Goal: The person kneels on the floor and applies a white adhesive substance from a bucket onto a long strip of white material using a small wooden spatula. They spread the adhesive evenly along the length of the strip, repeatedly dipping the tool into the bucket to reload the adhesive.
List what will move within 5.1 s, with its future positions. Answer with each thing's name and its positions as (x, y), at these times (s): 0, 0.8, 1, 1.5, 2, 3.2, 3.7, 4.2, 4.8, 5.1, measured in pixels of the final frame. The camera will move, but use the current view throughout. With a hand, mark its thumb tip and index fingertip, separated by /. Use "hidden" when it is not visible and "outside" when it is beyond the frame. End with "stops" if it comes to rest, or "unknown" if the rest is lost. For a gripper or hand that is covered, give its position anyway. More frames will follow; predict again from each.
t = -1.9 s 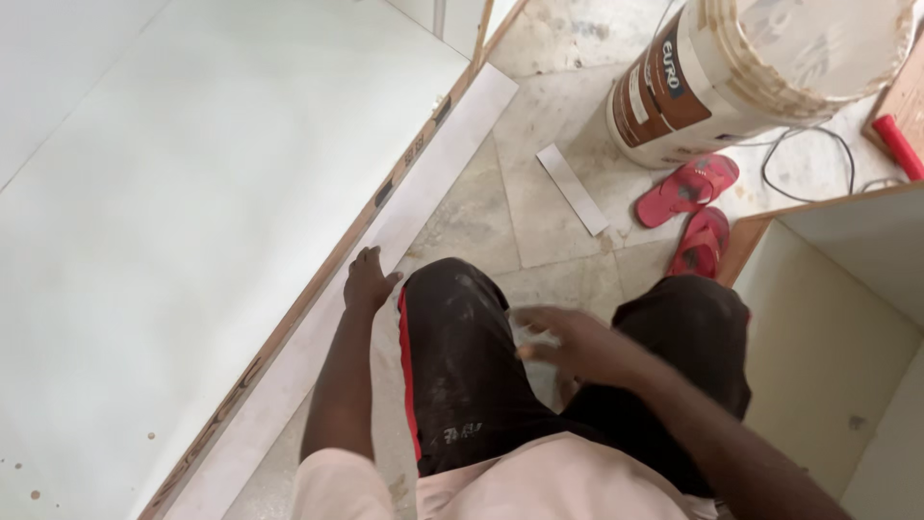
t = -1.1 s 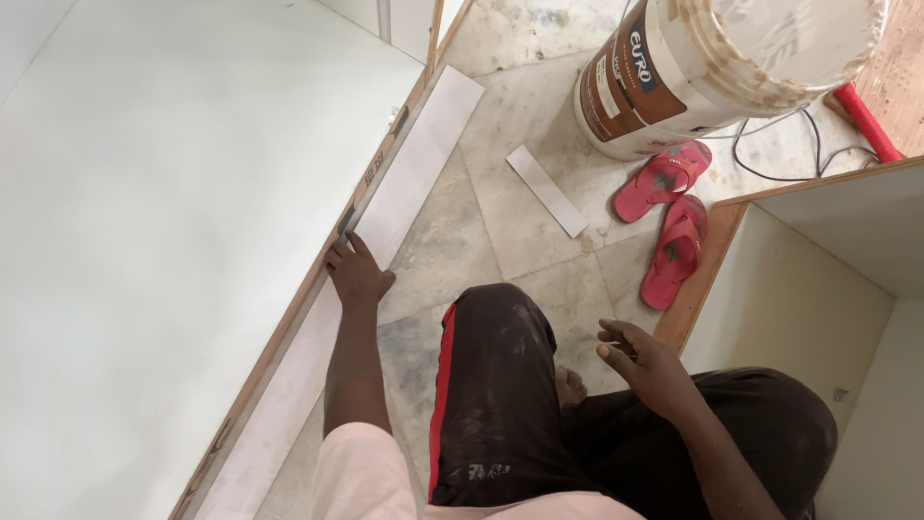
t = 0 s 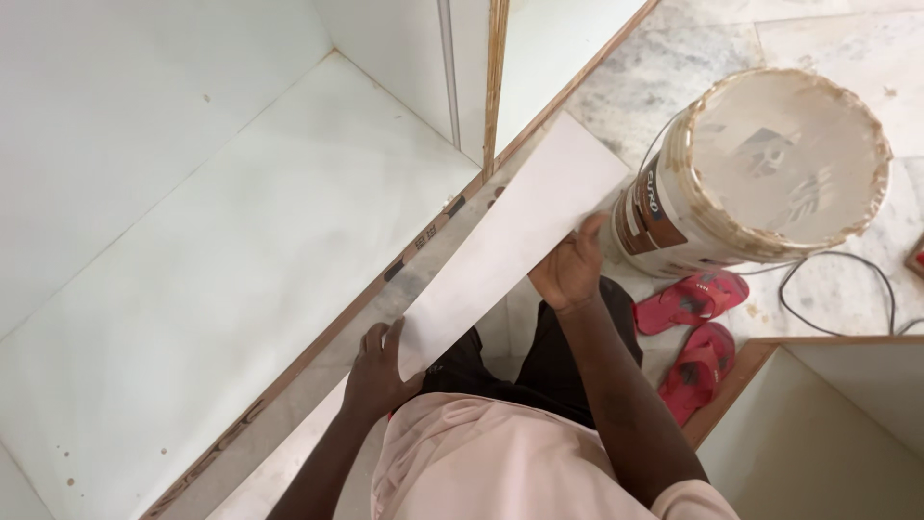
long white laminate strip: (433, 311) (322, 414) (314, 417) (311, 414) (314, 418) (391, 345) (395, 352) (366, 383) (417, 326) (397, 346)
thin white backing film: hidden hidden hidden hidden (500, 122) (312, 340) (231, 497) (258, 354) (334, 290) (331, 312)
left hand: (423, 376)/(398, 318) (526, 193)/(484, 110) (523, 191)/(482, 112) (502, 179)/(489, 157) (498, 172)/(494, 171) (183, 432)/(184, 433) outside outside (369, 326)/(372, 326) (350, 379)/(354, 369)
right hand: (603, 213)/(534, 185) (529, 213)/(504, 193) (517, 216)/(503, 193) (502, 216)/(497, 178) (523, 167)/(509, 156) (608, 123)/(601, 128) (596, 136)/(588, 140) (602, 121)/(588, 124) (598, 121)/(574, 128) (574, 147)/(532, 155)

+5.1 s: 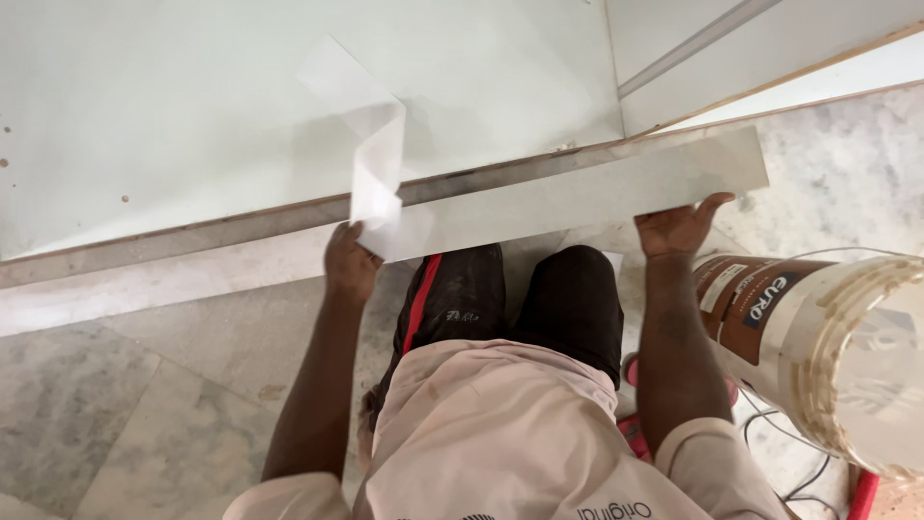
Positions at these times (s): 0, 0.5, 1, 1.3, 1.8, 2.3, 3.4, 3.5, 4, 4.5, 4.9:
long white laminate strip: (419, 231) (368, 211) (416, 199) (527, 221) (605, 255) (560, 216) (620, 209) (632, 207) (624, 232) (579, 194) (561, 200)
small white and gold spreader: (614, 263) (614, 263) (614, 263) (614, 263) (614, 263) (614, 263) (560, 352) (553, 342) (526, 384) (789, 468) (692, 364)
thin white backing film: (378, 144) (253, 211) (250, 221) (282, 255) stops
left hand: (355, 224)/(364, 217) (239, 233)/(225, 232) (356, 205)/(316, 159) (542, 133)/(542, 172) (570, 201)/(545, 254) (549, 180)/(526, 254) (602, 166)/(588, 237) (621, 163)/(604, 232) (630, 186)/(606, 243) (565, 156)/(537, 237) (549, 157)/(525, 233)
right hand: (733, 193)/(684, 163) (721, 171)/(674, 104) (811, 201)/(763, 123) (867, 277)/(804, 178) (745, 306)/(698, 213) (810, 434)/(811, 430) (572, 363)/(579, 349) (545, 389)/(551, 390) (522, 397)/(522, 384) (813, 462)/(826, 458) (675, 349)/(676, 347)

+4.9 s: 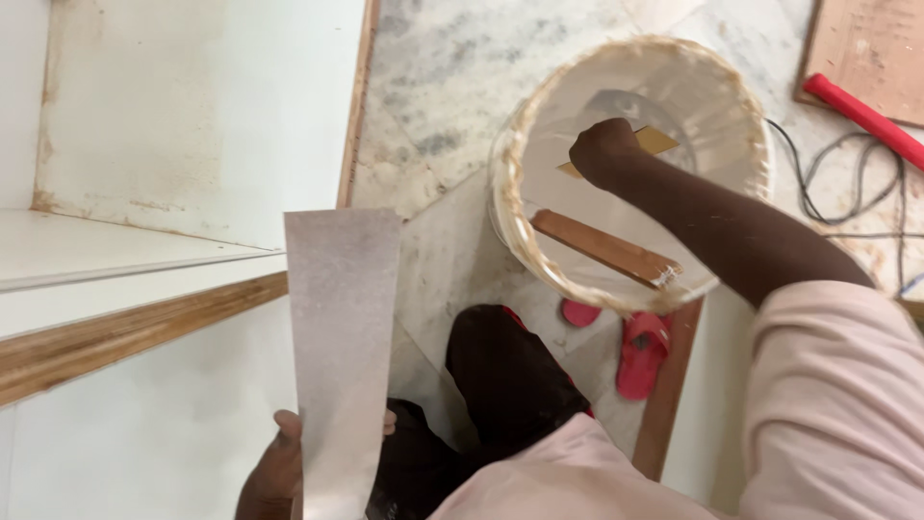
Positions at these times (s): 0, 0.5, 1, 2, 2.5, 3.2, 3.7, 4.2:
long white laminate strip: (342, 368) (348, 361) (349, 348) (345, 345) (334, 396) (330, 345) (330, 369) (343, 355)
small white and gold spreader: (635, 146) (601, 170) (590, 171) (663, 235) (407, 340) (517, 203) (456, 489) outside
left hand: (273, 419)/(370, 411) (272, 406)/(364, 402) (281, 393)/(370, 387) (291, 346)/(373, 309) (265, 409)/(363, 324) (279, 361)/(293, 257) (275, 391)/(289, 264) (307, 362)/(301, 254)
right hand: (605, 168)/(605, 160) (549, 182)/(553, 180) (578, 167)/(582, 158) (676, 154)/(667, 133) (490, 270)/(416, 264) (579, 142)/(494, 100) (574, 305)/(489, 290) (524, 283)/(342, 290)

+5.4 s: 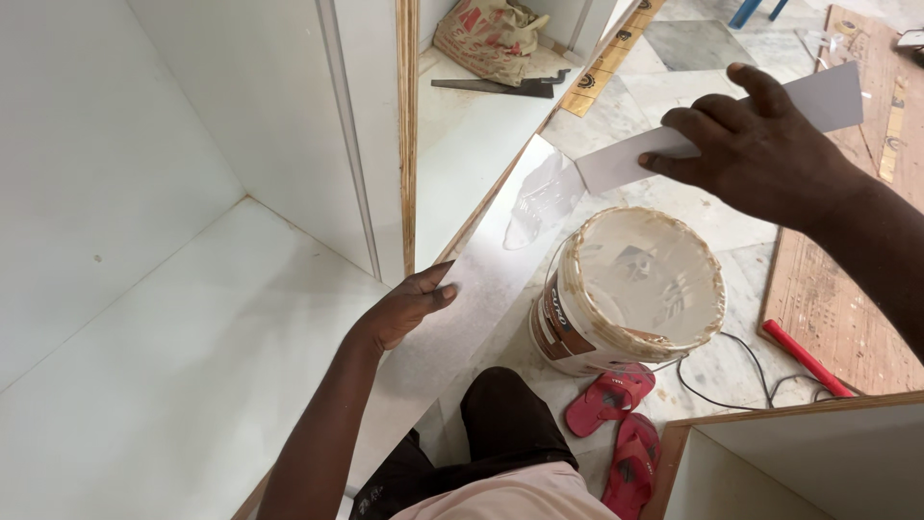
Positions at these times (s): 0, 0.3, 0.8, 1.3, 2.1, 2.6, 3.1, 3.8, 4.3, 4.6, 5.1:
long white laminate strip: (455, 311) (461, 312) (456, 312) (457, 312) (440, 347) (445, 356) (456, 331) (461, 346) (460, 334) (460, 329) (468, 313)
small white and gold spreader: (700, 133) (720, 146) (736, 185) (625, 260) (639, 357) (579, 375) (622, 328) (645, 258) (544, 290) (546, 297) (629, 276)
left hand: (457, 287)/(451, 265) (457, 285)/(451, 264) (454, 285)/(447, 264) (453, 284)/(446, 259) (416, 348)/(415, 340) (415, 358)/(410, 358) (442, 324)/(440, 315) (479, 304)/(483, 287) (472, 291)/(478, 273) (472, 284)/(477, 263) (471, 282)/(473, 255)
right hand: (707, 155)/(646, 155) (714, 167)/(663, 158) (738, 200)/(684, 191) (641, 264)/(611, 247) (601, 356)/(602, 356) (550, 346)/(545, 349) (623, 319)/(617, 323) (656, 253)/(648, 251) (548, 332)/(537, 294) (545, 342)/(540, 295) (636, 319)/(626, 271)

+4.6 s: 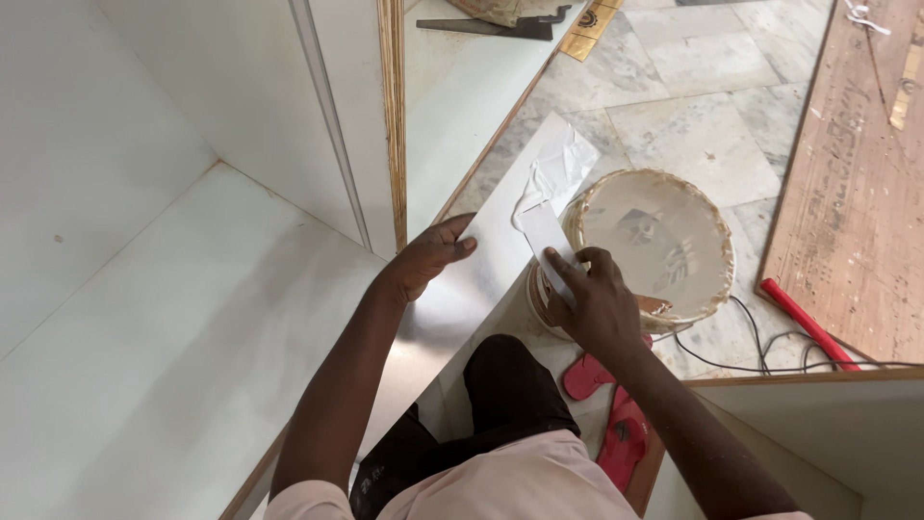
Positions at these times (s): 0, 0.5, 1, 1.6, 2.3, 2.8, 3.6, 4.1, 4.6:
long white laminate strip: (465, 286) (473, 270) (478, 269) (476, 263) (479, 262) (484, 269) (477, 274) (478, 283) (483, 286)
small white and gold spreader: (556, 253) (646, 232) (692, 180) (799, 83) (746, 113) (668, 185) (676, 82) (670, 91) (692, 121)
right hand: (553, 299)/(550, 251) (651, 277)/(645, 227) (674, 203)/(633, 179) (767, 116)/(719, 90) (741, 163)/(740, 111) (653, 189)/(666, 165) (678, 100)/(690, 67) (647, 102)/(646, 69) (683, 125)/(686, 89)

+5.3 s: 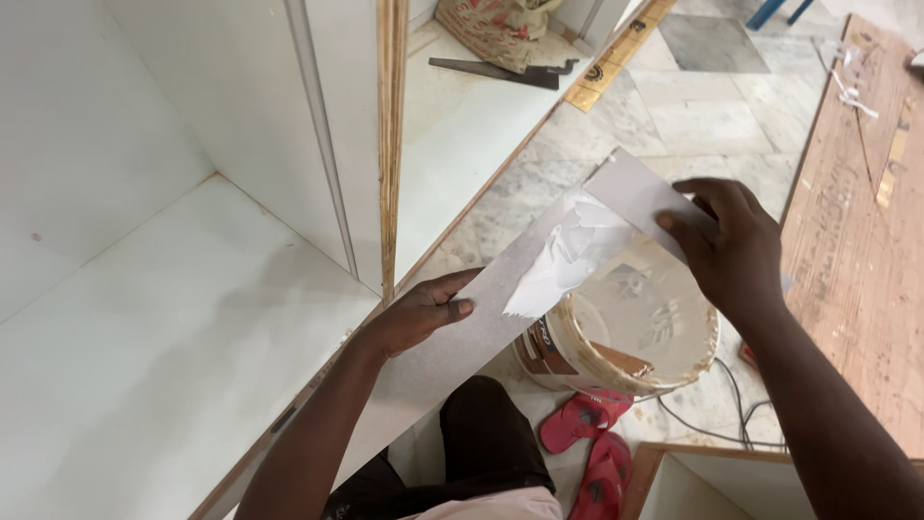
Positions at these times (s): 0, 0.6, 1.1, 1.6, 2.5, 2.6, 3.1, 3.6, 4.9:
long white laminate strip: (466, 335) (468, 331) (472, 318) (472, 313) (468, 308) (460, 307) stops
small white and gold spreader: (667, 214) (691, 215) (671, 243) (698, 260) (535, 326) (548, 316) (594, 285) (551, 285) (577, 233)
left hand: (475, 304)/(484, 270) (473, 300)/(478, 267) (472, 297)/(473, 266) (471, 290)/(466, 256) (457, 313)/(462, 286) (449, 311)/(455, 288) (450, 304)/(447, 272) (452, 302)/(447, 267) (455, 300)/(454, 265)
right hand: (666, 211)/(689, 186) (682, 219)/(709, 196) (669, 242)/(696, 230) (706, 242)/(723, 231) (532, 333)/(536, 306) (536, 339)/(542, 315) (596, 302)/(607, 283) (563, 306)/(556, 284) (590, 254)/(585, 222)

